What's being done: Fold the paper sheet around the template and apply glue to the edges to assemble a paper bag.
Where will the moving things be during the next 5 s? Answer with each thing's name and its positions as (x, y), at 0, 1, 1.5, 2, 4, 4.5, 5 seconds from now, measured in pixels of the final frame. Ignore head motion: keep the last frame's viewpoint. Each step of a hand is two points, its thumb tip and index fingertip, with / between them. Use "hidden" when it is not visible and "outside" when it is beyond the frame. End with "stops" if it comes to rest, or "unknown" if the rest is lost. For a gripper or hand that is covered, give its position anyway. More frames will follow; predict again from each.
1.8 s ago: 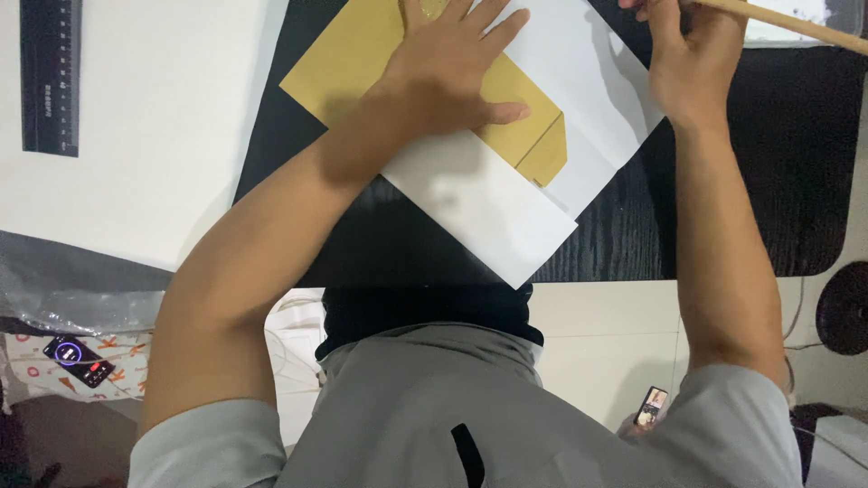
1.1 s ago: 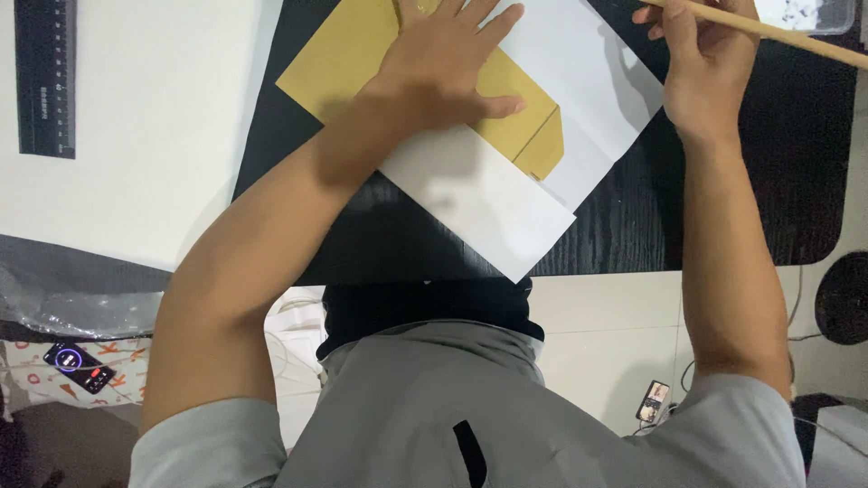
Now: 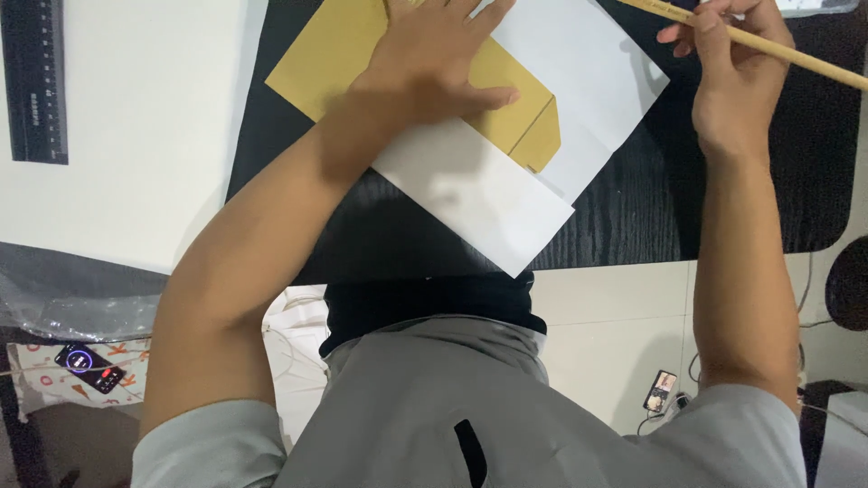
wooden-handled glue brush: (746, 38) (759, 73) (768, 91) (778, 105) hidden hidden (793, 16)
right hand: (706, 6)/(708, 16) (725, 55)/(721, 53) (733, 72)/(735, 70) (750, 80)/(746, 83) unknown

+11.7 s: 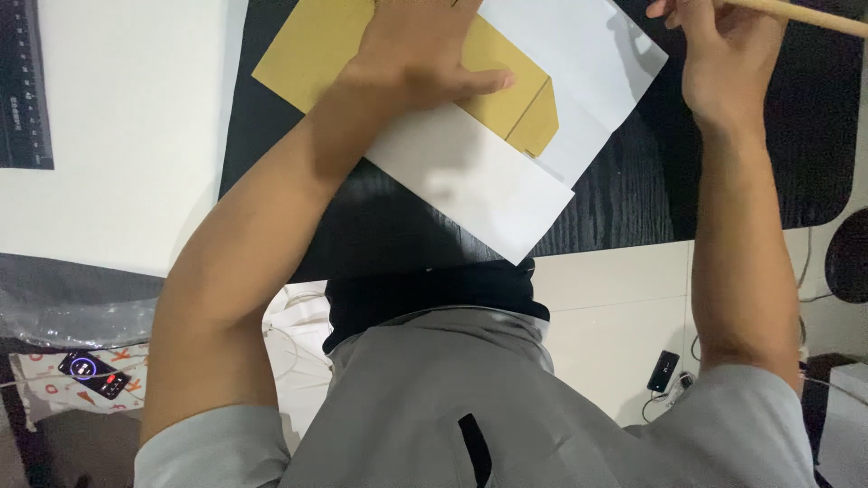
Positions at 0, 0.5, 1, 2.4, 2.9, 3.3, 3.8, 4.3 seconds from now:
wooden-handled glue brush: (776, 7) (769, 31) (766, 58) (788, 107) (839, 96) hidden hidden hidden
right hand: outside/(669, 21) (704, 0)/(694, 10) (702, 24)/(705, 25) (749, 88)/(751, 83) (819, 91)/(823, 84) unknown

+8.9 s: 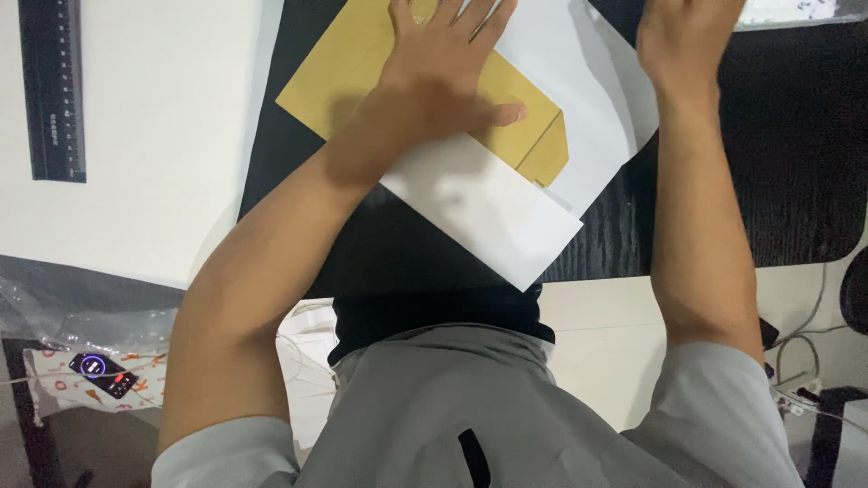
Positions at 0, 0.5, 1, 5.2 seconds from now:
left hand: (523, 109)/outside (522, 110)/outside (521, 104)/outside (530, 103)/(526, 11)

